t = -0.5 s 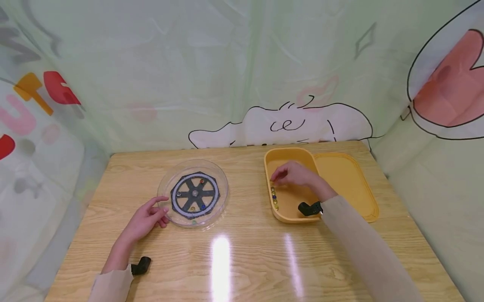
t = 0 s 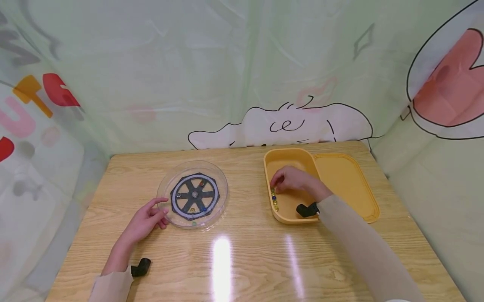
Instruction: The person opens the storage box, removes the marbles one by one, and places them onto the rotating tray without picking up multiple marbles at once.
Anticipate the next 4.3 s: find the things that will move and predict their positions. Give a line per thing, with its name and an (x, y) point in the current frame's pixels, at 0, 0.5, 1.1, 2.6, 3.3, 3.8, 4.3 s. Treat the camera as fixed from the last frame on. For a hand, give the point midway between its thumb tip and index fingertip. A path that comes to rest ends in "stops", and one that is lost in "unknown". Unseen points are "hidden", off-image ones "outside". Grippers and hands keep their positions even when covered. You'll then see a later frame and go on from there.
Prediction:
clear glass marble: (273, 190) (273, 187) (273, 171) (214, 187) hidden hidden hidden
right hand: (284, 189) (284, 188) (283, 171) (226, 186) (271, 168) (284, 184) (285, 193)

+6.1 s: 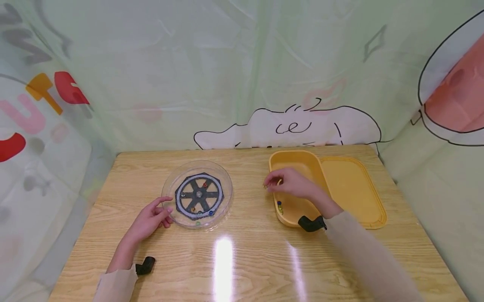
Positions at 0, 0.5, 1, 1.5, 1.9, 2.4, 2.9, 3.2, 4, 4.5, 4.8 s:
green glass marble: (266, 187) (245, 187) (219, 193) (210, 194) (206, 199) (198, 207) (189, 217) stops
right hand: (277, 188) (255, 189) (230, 194) (221, 194) (227, 189) (259, 172) (284, 177) (287, 185) (291, 202) stops

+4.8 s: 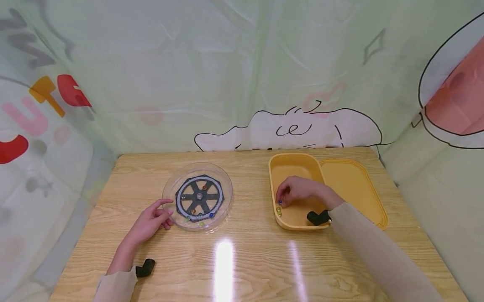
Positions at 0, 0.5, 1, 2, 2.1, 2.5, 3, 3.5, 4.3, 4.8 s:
blue glass marble: (281, 202) (282, 194) (276, 185) (238, 185) (234, 185) (226, 188) (219, 190) (193, 220) stops
right hand: (291, 203) (292, 195) (287, 187) (248, 187) (245, 188) (237, 189) (229, 191) (236, 186) (282, 181) (291, 202)

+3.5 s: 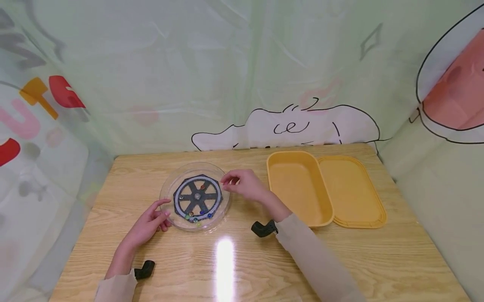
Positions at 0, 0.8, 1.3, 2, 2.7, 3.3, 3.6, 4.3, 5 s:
yellow glass marble: (277, 208) (277, 208) (277, 208) (279, 208) (280, 206) (279, 193) (270, 187) (230, 185) (212, 192)
right hand: (234, 185) (280, 180) (290, 200) (290, 209) (290, 206) (289, 194) (281, 188) (241, 186) (223, 191)

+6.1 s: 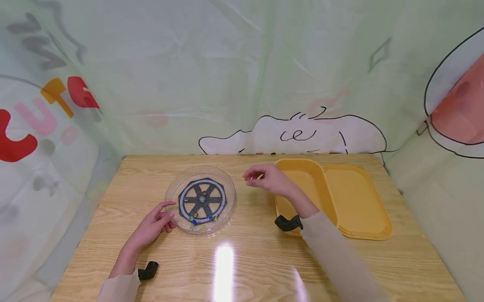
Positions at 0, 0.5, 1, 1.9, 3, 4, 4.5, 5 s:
clear yellowish glass marble: (283, 220) (283, 220) (283, 220) (282, 219) (279, 192) (228, 199) (215, 203) (213, 202)
right hand: (257, 181) (287, 189) (294, 207) (293, 220) (290, 193) (239, 200) (226, 205) (226, 206)

